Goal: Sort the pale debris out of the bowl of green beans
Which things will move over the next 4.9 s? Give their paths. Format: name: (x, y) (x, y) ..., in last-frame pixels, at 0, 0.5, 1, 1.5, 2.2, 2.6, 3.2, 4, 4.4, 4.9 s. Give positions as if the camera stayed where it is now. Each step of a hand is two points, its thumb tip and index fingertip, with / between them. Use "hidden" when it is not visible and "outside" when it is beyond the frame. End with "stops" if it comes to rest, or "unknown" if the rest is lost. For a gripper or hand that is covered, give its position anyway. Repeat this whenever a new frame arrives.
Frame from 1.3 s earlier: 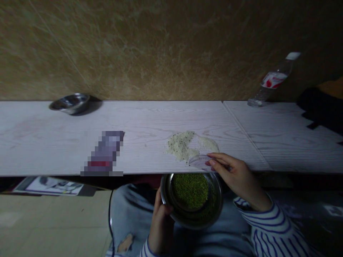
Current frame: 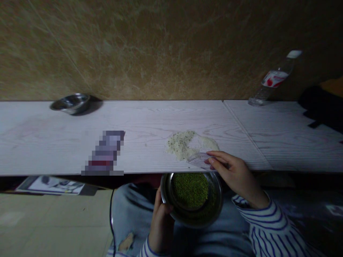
steel bowl of green mung beans: (192, 197) (190, 197) (190, 197) (190, 197) (187, 196) (184, 198) (179, 200) (183, 197) stops
clear plastic scraper: (199, 159) (200, 159) (195, 160) (196, 156) (189, 161) (186, 168) (204, 162) (209, 159) (186, 159) (197, 152)
left hand: (171, 201)/(169, 179) (170, 200)/(168, 179) (169, 201)/(168, 180) (169, 201)/(167, 180) (166, 201)/(164, 179) (164, 203)/(161, 180) (158, 208)/(156, 186) (161, 201)/(160, 181) stops
right hand: (208, 158)/(204, 153) (208, 158)/(203, 154) (205, 158)/(199, 154) (204, 155)/(199, 151) (198, 158)/(192, 156) (196, 166)/(189, 163) (212, 163)/(209, 155) (215, 162)/(214, 153) (194, 161)/(188, 153) (205, 154)/(200, 147)

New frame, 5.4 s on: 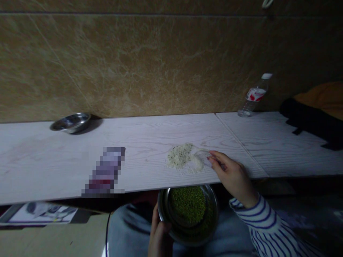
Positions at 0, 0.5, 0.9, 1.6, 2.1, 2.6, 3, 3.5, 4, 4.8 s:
steel bowl of green mung beans: (188, 213) (187, 211) (186, 210) (183, 209) (184, 209) (183, 209) (184, 209) (183, 207) (184, 210) (186, 210)
clear plastic scraper: (203, 156) (195, 160) (200, 147) (192, 142) (182, 148) (191, 145) (188, 148) (184, 154) (184, 161) (194, 168)
left hand: (168, 219)/(163, 197) (166, 217)/(163, 195) (165, 214)/(163, 192) (162, 212)/(159, 193) (163, 211)/(161, 191) (163, 211)/(161, 191) (163, 211)/(161, 191) (162, 209)/(161, 189) (164, 209)/(163, 190) (166, 211)/(165, 190)
right hand: (212, 159)/(208, 153) (204, 160)/(200, 154) (207, 148)/(207, 146) (197, 140)/(196, 138) (188, 148)/(187, 145) (198, 145)/(196, 142) (195, 148)/(193, 145) (190, 154)/(190, 152) (190, 160)/(188, 157) (199, 167)/(196, 163)

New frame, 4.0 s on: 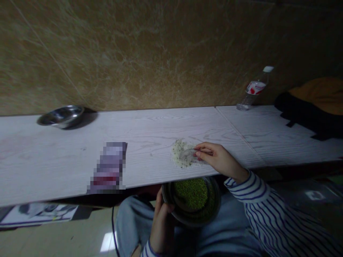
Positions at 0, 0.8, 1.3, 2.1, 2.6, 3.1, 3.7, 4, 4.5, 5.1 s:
clear plastic scraper: (189, 154) (199, 160) (204, 163) (203, 165) (203, 165) (201, 166) (200, 170) (199, 170) (201, 166) (200, 165)
right hand: (196, 153)/(194, 150) (205, 159)/(201, 155) (213, 162)/(209, 158) (213, 163)/(209, 160) (211, 164)/(207, 161) (209, 164)/(205, 161) (209, 167)/(204, 164) (208, 167)/(203, 165) (209, 165)/(205, 161) (207, 164)/(204, 160)

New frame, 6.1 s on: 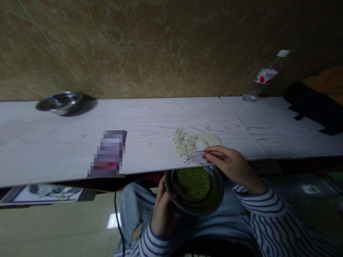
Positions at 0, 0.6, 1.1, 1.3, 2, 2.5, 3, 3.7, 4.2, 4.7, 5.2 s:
clear plastic scraper: (197, 156) (193, 154) (200, 148) (198, 148) (197, 151) (193, 154) (195, 151) (190, 154) (193, 155) (191, 153) (189, 155)
right hand: (205, 155)/(201, 152) (201, 153)/(198, 150) (205, 148)/(203, 145) (205, 149)/(203, 145) (204, 151)/(201, 148) (201, 153)/(197, 150) (202, 150)/(199, 146) (198, 152)/(194, 148) (201, 153)/(197, 151) (198, 152)/(195, 149) (198, 153)/(193, 151)

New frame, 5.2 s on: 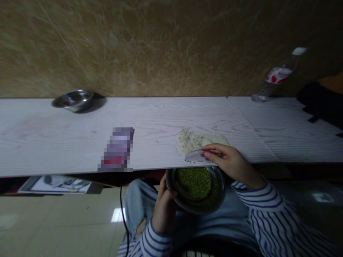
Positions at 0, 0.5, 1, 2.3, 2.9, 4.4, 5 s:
steel bowl of green mung beans: (196, 188) (195, 188) (189, 188) (192, 186) (193, 187) (193, 187) (188, 188)
clear plastic scraper: (195, 155) (196, 157) (193, 161) (208, 140) (196, 147) (189, 158) (195, 156)
left hand: (176, 191)/(173, 170) (176, 190)/(173, 171) (171, 189)/(168, 172) (173, 186)/(171, 169) (173, 188)/(171, 169) (174, 189)/(171, 170) (170, 189)/(167, 171)
right hand: (204, 153)/(199, 151) (204, 155)/(199, 153) (200, 158)/(196, 156) (216, 142)/(213, 137) (204, 148)/(201, 143) (198, 158)/(193, 154) (204, 157)/(199, 152)

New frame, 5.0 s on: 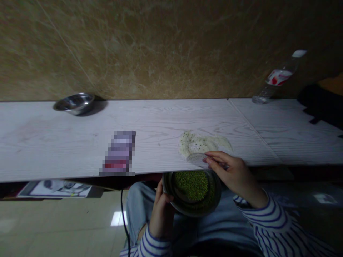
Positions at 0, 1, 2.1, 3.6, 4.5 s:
clear plastic scraper: (197, 158) (201, 155) (201, 156) (206, 161) (203, 158)
right hand: (207, 160)/(202, 155) (211, 156)/(206, 151) (210, 156)/(205, 152) (216, 161)/(211, 156) (213, 158)/(207, 154)

